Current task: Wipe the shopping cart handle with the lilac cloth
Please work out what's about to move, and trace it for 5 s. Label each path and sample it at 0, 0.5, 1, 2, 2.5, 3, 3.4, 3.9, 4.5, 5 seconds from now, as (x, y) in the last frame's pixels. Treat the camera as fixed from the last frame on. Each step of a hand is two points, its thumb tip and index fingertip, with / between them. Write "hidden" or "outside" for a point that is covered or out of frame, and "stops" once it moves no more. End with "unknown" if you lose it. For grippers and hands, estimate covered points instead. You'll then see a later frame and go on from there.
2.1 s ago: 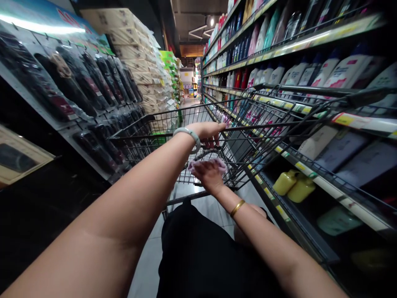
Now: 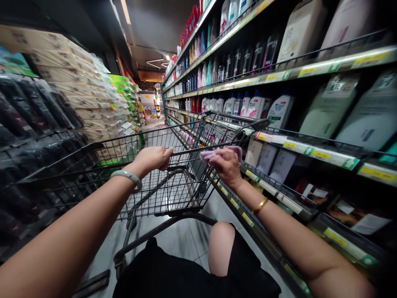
black wire shopping cart: (152, 172) (155, 170) (161, 169) (168, 178) (160, 181) (162, 179) (174, 172) (171, 167) (162, 167) (149, 165)
lilac cloth: (223, 154) (237, 144) (229, 170) (211, 190) (205, 196) (218, 176) (215, 174) (205, 188) (190, 156) (199, 140)
left hand: (173, 151)/(164, 168) (169, 149)/(160, 166) (172, 146)/(164, 159) (228, 150)/(208, 160) (209, 153)/(194, 170) (191, 160)/(182, 175) (227, 172)/(200, 145) (193, 179)/(167, 158) (173, 192)/(141, 171) (163, 196)/(134, 173)
right hand: (215, 157)/(212, 158) (230, 145)/(228, 145) (223, 173)/(217, 173) (196, 195)/(191, 192) (187, 216)/(179, 215) (222, 168)/(223, 162) (207, 174)/(208, 170) (200, 167)/(202, 161) (182, 171)/(172, 163) (181, 155)/(177, 150)

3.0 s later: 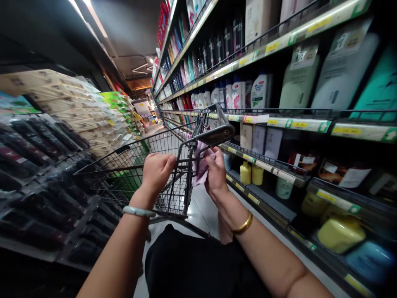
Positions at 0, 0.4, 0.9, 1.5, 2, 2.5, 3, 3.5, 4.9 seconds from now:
black wire shopping cart: (155, 174) (157, 165) (157, 163) (149, 164) (139, 164) (148, 172) (141, 167) (141, 160) (131, 175)
lilac cloth: (202, 163) (199, 161) (192, 175) (174, 151) (176, 136) (164, 143) (173, 137) (184, 128) (141, 126)
left hand: (175, 154)/(173, 168) (200, 157)/(178, 140) (178, 169)/(154, 157) (161, 181)/(134, 169) (154, 185)/(130, 172) (134, 187)/(113, 174) (139, 170)/(131, 121) (163, 139)/(150, 151) (113, 148)/(117, 160)
right hand: (204, 156)/(206, 150) (190, 163)/(193, 159) (185, 159)/(186, 153) (169, 164)/(159, 159) (164, 151)/(161, 149) (154, 152)/(156, 154) (168, 146)/(164, 141) (181, 133)/(177, 130) (146, 134)/(135, 118)

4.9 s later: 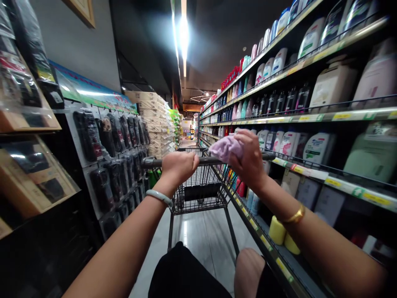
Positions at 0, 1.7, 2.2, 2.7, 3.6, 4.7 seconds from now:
black wire shopping cart: (197, 178) (194, 185) (195, 186) (197, 187) (202, 189) hidden
lilac cloth: (227, 148) (239, 159) (239, 153) (225, 160) (235, 167) (227, 184)
left hand: (197, 155)/(190, 163) (179, 156)/(171, 168) (185, 154)/(178, 160) unknown
right hand: (227, 154)/(226, 142) (223, 153)/(228, 156) (233, 147)/(235, 150) (225, 160)/(229, 158) (243, 163)/(235, 158) (229, 191)/(229, 183)

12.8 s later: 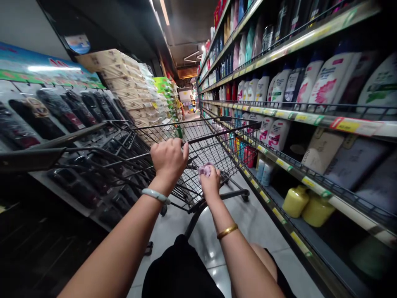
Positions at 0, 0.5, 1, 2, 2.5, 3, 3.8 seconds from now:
black wire shopping cart: (177, 161) (181, 166) (184, 167) (186, 168) (185, 167) (166, 172) (163, 175)
lilac cloth: (205, 171) (203, 172) (211, 173) (210, 174) (201, 156) (196, 147) (183, 154)
left hand: (186, 143)/(181, 147) (176, 147)/(173, 157) (171, 152)/(167, 161) (163, 156)/(161, 163) (164, 152)/(161, 163) (162, 153)/(162, 161) (152, 155)/(153, 161)
right hand: (204, 174)/(205, 168) (204, 175)/(200, 174) (218, 172)/(213, 168) (218, 174)/(214, 170) (203, 160)/(202, 149) (190, 144)/(194, 146) (187, 156)/(187, 155)

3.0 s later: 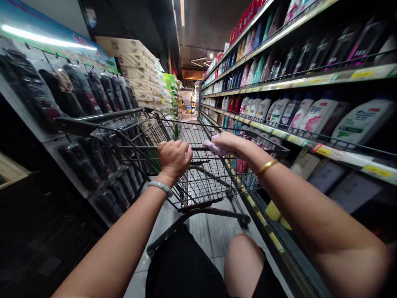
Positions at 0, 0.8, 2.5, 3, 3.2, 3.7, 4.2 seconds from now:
lilac cloth: (215, 147) (204, 151) (223, 166) (211, 170) (227, 175) (202, 147) (243, 157)
left hand: (189, 147)/(186, 154) (181, 148)/(178, 153) (190, 144)/(183, 153) stops
right hand: (210, 144)/(214, 146) (208, 153)/(207, 153) (213, 163)/(218, 165) (198, 157)/(206, 169) (214, 173)/(222, 175) (192, 151)/(201, 155) (236, 160)/(240, 164)

